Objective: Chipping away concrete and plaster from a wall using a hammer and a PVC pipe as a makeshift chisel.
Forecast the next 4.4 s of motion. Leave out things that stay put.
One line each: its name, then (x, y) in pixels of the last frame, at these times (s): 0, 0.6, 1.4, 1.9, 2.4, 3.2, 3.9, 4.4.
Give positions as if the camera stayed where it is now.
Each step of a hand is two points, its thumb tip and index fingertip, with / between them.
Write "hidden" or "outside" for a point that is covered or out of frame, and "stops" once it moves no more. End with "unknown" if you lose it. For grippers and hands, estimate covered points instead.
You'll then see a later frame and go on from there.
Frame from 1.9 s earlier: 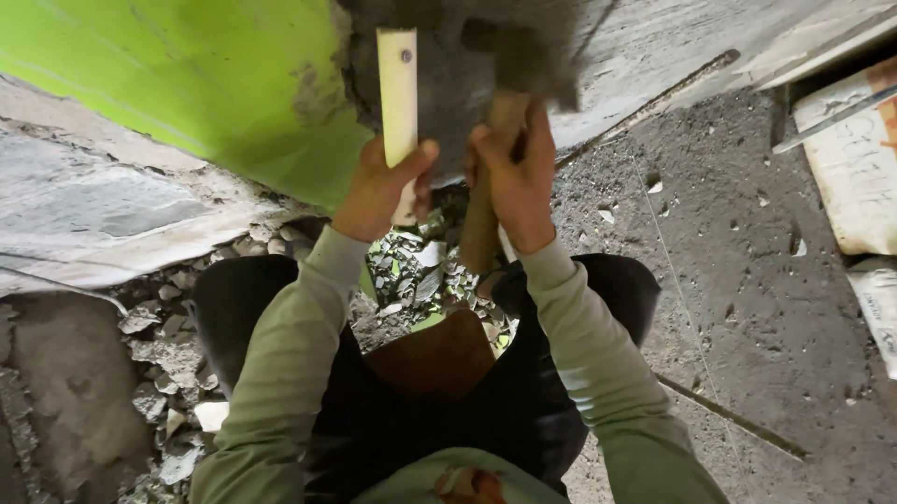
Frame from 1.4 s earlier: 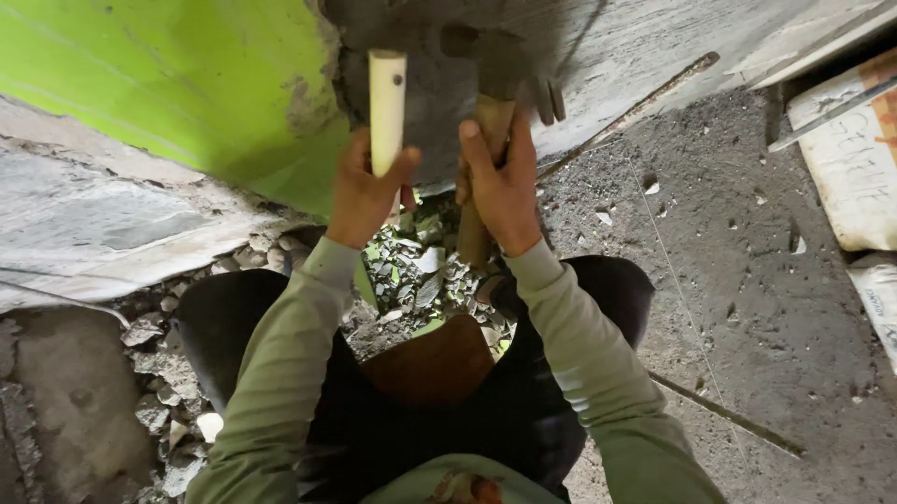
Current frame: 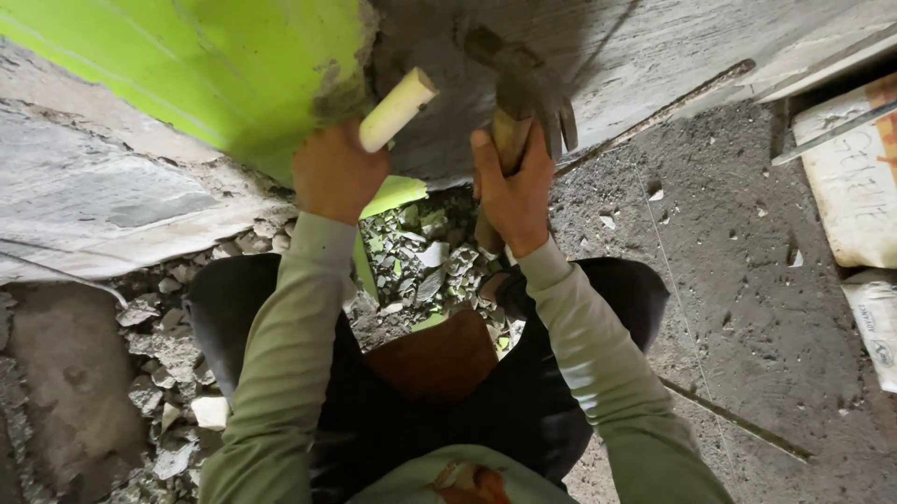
white PVC pipe: (388, 119) (389, 115) (412, 94) (420, 87) (410, 84) (397, 97) (391, 114) (424, 113)
claw hammer with wooden handle: (510, 134) (507, 134) (496, 150) (500, 174) (473, 149) (488, 133) (515, 136) (535, 144)
left hand: (373, 145)/(361, 148) (371, 146)/(364, 144) (397, 134)/(389, 133) (412, 126)/(402, 129) (413, 125)/(405, 126) (416, 139)/(396, 127) (418, 153)/(411, 159) (459, 146)/(448, 150)
right hand: (480, 135)/(490, 135) (473, 131)/(485, 141) (456, 147)/(476, 146) (460, 155)/(476, 154) (452, 151)/(454, 138) (453, 133)/(481, 136) (483, 137)/(496, 137) (495, 136)/(512, 145)

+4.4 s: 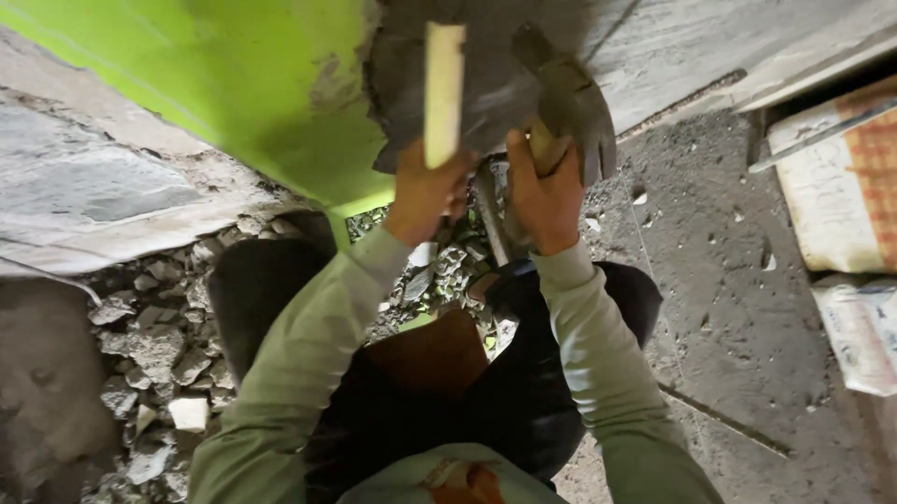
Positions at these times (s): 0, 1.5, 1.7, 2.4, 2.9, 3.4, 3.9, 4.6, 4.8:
white PVC pipe: (443, 112) (433, 95) (433, 98) (468, 115) (434, 119) (434, 110) (427, 105) (415, 99) (414, 94)
claw hammer with wooden handle: (549, 147) (496, 137) (508, 141) (554, 138) (572, 139) (548, 168) (533, 178) (497, 173) (474, 153)
left hand: (477, 145)/(464, 149) (460, 123)/(434, 129) (464, 136)/(447, 138) (497, 142)/(463, 138) (456, 143)/(434, 134) (447, 130)/(442, 126) (455, 125)/(436, 129) (438, 129)/(422, 110) (432, 131)/(417, 107)
right hand: (511, 138)/(526, 146) (462, 139)/(488, 132) (472, 142)/(489, 133) (521, 128)/(526, 145) (532, 129)/(542, 135) (501, 165)/(525, 155) (482, 162)/(518, 152) (452, 154)/(442, 112) (430, 142)/(447, 142)

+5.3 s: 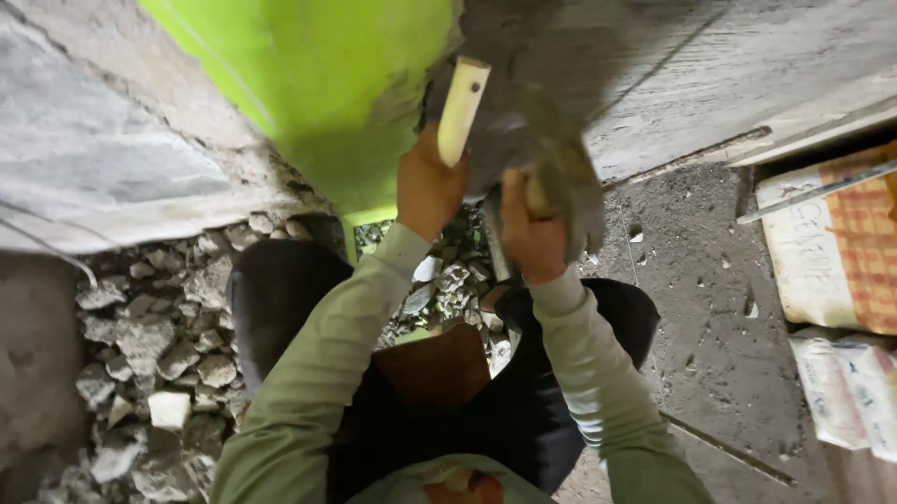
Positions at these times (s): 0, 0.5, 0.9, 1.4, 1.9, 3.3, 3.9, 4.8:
white PVC pipe: (457, 122) (455, 123) (460, 124) (438, 132) (439, 127) (422, 170) (403, 152) (406, 149)
claw hammer with wooden handle: (547, 189) (511, 169) (543, 159) (557, 189) (514, 172) (596, 165) (588, 166) (512, 248)
left hand: (463, 153)/(448, 132) (479, 147)/(449, 143) (488, 147)/(478, 177) (466, 172)/(448, 187) (462, 171)/(449, 182) (425, 206)/(400, 201) (412, 184)/(377, 184) (408, 187)/(386, 179)
right hand: (504, 177)/(497, 194) (487, 167)/(496, 153) (501, 143)/(522, 140) (513, 160)/(523, 150) (475, 164)/(490, 170) (572, 145)/(572, 156) (565, 149)/(563, 163) (483, 224)/(488, 234)

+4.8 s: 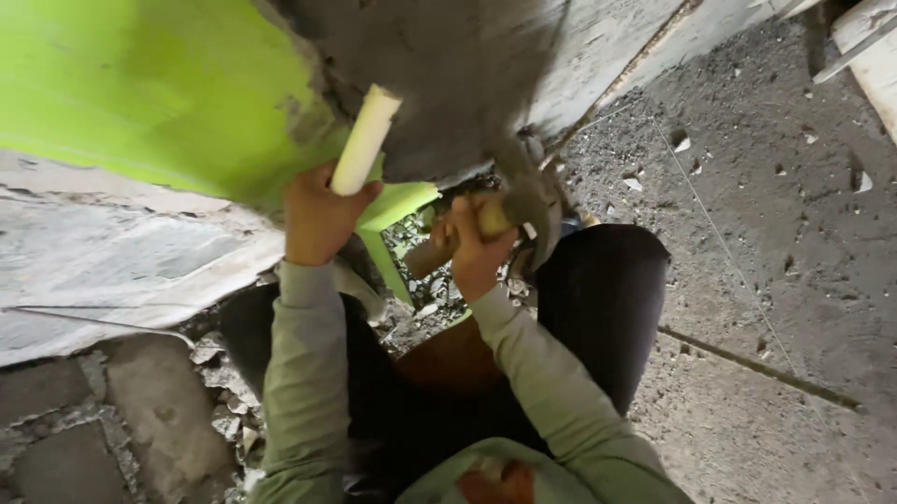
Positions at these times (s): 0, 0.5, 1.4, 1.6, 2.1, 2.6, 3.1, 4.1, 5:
white PVC pipe: (360, 148) (361, 147) (356, 150) (354, 155) (350, 163) (340, 155) (322, 148) (327, 148) (333, 150)
claw hammer with wooden handle: (496, 214) (428, 195) (437, 215) (443, 224) (408, 231) (419, 234) (419, 220) (445, 210) (444, 204)
left hand: (373, 186)/(353, 185) (372, 190)/(359, 181) (355, 182)/(334, 184) (349, 195)/(336, 184) (347, 203)/(339, 193) (343, 197)/(332, 190) (341, 196)/(331, 201) (363, 181)/(344, 190) (360, 192)/(344, 200)
right hand: (458, 199)/(466, 208) (399, 187)/(400, 202) (403, 204)/(416, 201) (414, 211)/(422, 221) (381, 214)/(381, 229) (376, 211)/(385, 235) (378, 209)/(387, 218) (409, 196)/(421, 201) (406, 189)/(422, 194)

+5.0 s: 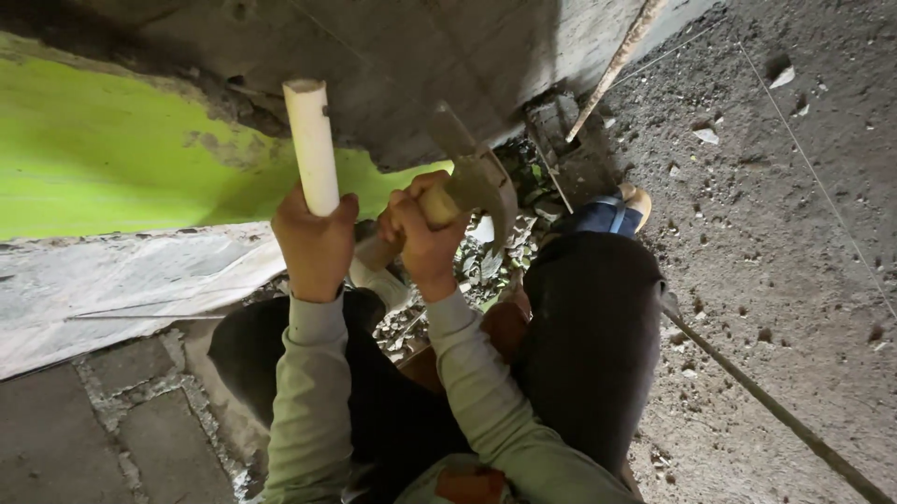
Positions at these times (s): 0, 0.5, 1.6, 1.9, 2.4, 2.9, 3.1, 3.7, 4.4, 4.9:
white PVC pipe: (314, 157) (306, 154) (373, 132) (343, 129) (334, 124) (362, 110) (371, 124) (364, 136) (360, 147) (347, 126)
claw hammer with wooden handle: (439, 207) (420, 206) (483, 72) (502, 60) (523, 45) (531, 38) (531, 34) (535, 37) (553, 36) (545, 32)
left hand: (349, 200)/(332, 210) (345, 202)/(330, 210) (384, 161)/(378, 150) (360, 156)/(368, 152) (362, 138)/(360, 162) (386, 130)/(352, 157) (394, 145)/(356, 164) (393, 153)/(371, 165) (385, 162)/(361, 177) (381, 149)/(369, 162)
right hand: (396, 193)/(413, 198) (371, 195)/(379, 204) (441, 86)/(457, 62) (461, 87)/(486, 72) (486, 73)/(499, 32) (488, 65)/(500, 26) (491, 60)/(506, 19) (495, 56)/(503, 15) (506, 41)/(523, 10) (501, 45)/(510, 15)

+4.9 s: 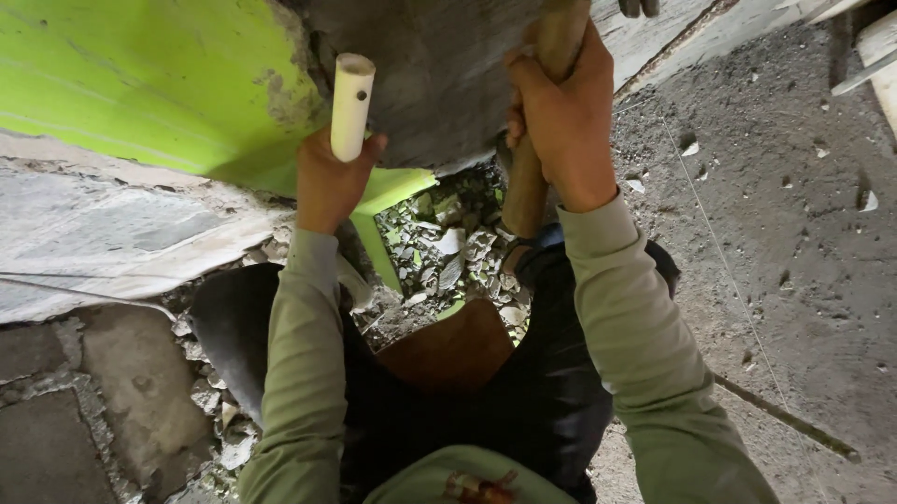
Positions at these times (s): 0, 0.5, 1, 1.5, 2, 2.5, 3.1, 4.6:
claw hammer with wooden handle: (555, 59) (554, 60) (538, 74) (472, 181) (474, 200) (489, 177) (495, 135) (469, 177)
left hand: (379, 143)/(364, 154) (328, 166)/(315, 145) (329, 155)/(317, 149) (336, 153)/(326, 152) (340, 148)/(329, 147) (341, 144)/(324, 146) (341, 140)/(321, 138) (332, 150)/(319, 141)
right hand: (518, 63)/(529, 40) (520, 63)/(532, 40) (495, 88)/(518, 65) (444, 179)/(460, 151) (457, 200)/(457, 192) (462, 168)/(476, 160) (457, 100)/(486, 102) (447, 147)/(461, 137)

